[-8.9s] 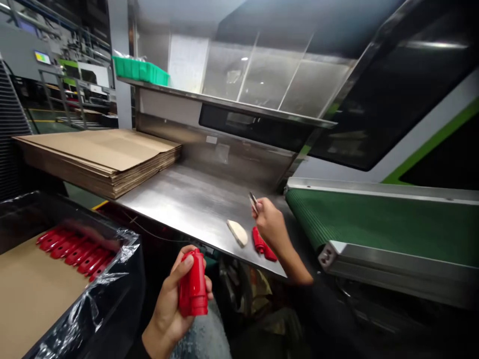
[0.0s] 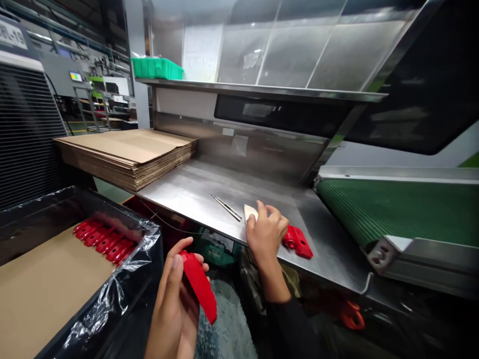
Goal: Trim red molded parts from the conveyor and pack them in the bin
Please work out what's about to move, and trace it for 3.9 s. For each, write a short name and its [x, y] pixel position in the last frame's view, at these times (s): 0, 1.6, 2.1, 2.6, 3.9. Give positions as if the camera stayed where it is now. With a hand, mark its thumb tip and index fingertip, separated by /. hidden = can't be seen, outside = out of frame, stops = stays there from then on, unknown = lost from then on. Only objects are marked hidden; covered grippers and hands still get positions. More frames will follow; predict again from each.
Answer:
red molded plastic housing: [297, 241] [297, 241] [297, 241] [268, 268] [276, 339]

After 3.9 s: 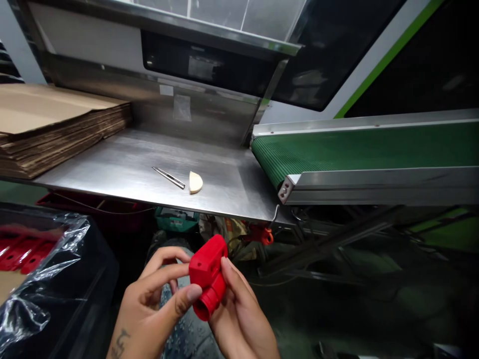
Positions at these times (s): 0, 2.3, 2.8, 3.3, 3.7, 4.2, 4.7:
red molded plastic housing: [208, 275] hidden [118, 270] [132, 270] [136, 285] [129, 279] [128, 291]
slim metal trimming knife: [169, 177] [155, 171] [160, 217] [178, 230] [193, 241] [193, 278] hidden
right hand: [222, 261]/[215, 257] [153, 166]/[160, 163] [153, 222]/[152, 214] unknown

